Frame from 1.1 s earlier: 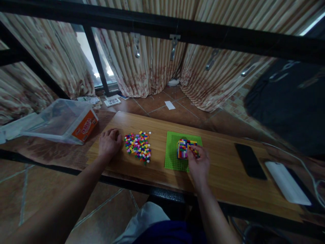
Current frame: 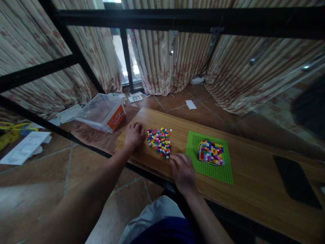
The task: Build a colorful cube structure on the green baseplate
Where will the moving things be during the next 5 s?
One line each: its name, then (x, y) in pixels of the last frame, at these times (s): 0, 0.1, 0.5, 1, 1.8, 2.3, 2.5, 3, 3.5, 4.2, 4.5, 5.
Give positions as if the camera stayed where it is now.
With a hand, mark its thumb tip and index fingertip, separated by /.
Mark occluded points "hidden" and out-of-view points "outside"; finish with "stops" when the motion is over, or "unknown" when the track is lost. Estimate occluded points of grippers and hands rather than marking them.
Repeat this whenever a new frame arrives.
small white brick: (167, 157) (168, 157) (170, 157) (174, 157) (213, 154) hidden hidden hidden hidden hidden hidden hidden
small green brick: hidden hidden (165, 157) (165, 157) (165, 157) (165, 157) (165, 157) (165, 157) (170, 157) (177, 156) (199, 155) (208, 152)
right hand: (173, 160)/(170, 158) (169, 159)/(166, 158) (172, 158)/(169, 159) (175, 158)/(171, 159) (216, 157)/(212, 156) (207, 152)/(204, 152) (208, 153)/(206, 152) (210, 152)/(207, 153) (162, 160)/(164, 160) (178, 158)/(176, 157) (200, 158)/(196, 155) (210, 154)/(206, 153)

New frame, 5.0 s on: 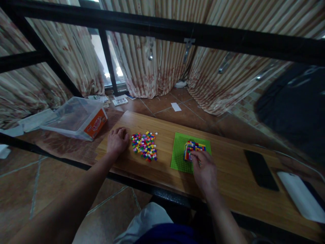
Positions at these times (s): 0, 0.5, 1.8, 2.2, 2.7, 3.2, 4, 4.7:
right hand: (193, 155)/(190, 155) (189, 152)/(187, 154) (164, 165)/(162, 162) (156, 160)/(154, 161) (177, 169)/(172, 165) (193, 157)/(191, 155) (194, 155)/(194, 153) (176, 162)/(173, 157)

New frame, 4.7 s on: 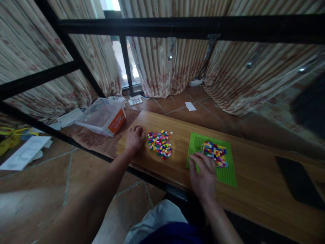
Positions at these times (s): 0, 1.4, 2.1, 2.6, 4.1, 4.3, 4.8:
small white brick: hidden hidden hidden hidden (170, 145) (169, 145) (180, 157)
right hand: (192, 162)/(190, 157) (189, 165)/(185, 164) (210, 158)/(207, 156) (213, 159)/(210, 157) (176, 146)/(172, 145) (171, 144)/(168, 144) (181, 157)/(178, 156)

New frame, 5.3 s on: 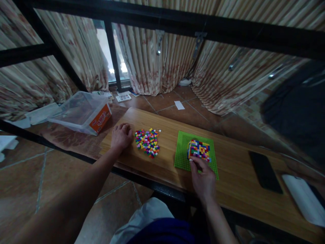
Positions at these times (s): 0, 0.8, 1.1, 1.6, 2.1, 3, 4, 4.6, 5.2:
small white brick: (190, 160) (196, 155) (196, 156) hidden hidden hidden hidden hidden hidden
right hand: (192, 161)/(189, 158) (197, 157)/(197, 156) (198, 159)/(195, 157) (197, 161)/(195, 156) (163, 150)/(159, 148) (159, 150)/(156, 149) (163, 154)/(157, 154) (178, 159)/(174, 158) (197, 157)/(192, 155)

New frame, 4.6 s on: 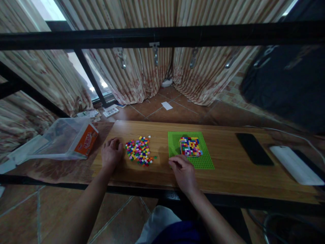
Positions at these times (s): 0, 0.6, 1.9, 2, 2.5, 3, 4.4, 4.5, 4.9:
green baseplate with colorful brick structure: (189, 150) (189, 150) (189, 150) (189, 150) (187, 150) (180, 150) stops
small green brick: (155, 157) (155, 157) (155, 157) (155, 157) (155, 157) (155, 157) (187, 156) (186, 156) (183, 152)
right hand: (171, 161)/(168, 161) (188, 154)/(184, 153) (189, 156)/(186, 152) (194, 153)/(196, 144) (179, 151)/(191, 135) (173, 153)/(173, 143) (189, 159)/(188, 157) (188, 158)/(187, 157) (185, 155)/(181, 154)

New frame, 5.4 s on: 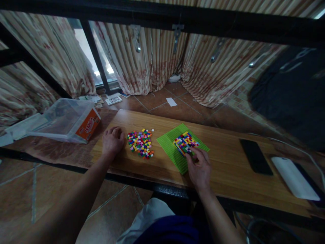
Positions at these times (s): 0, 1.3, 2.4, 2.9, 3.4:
right hand: (189, 154)/(188, 149) (169, 160)/(165, 156) (190, 159)/(189, 156) (187, 153)/(187, 153) (188, 154)/(185, 155)

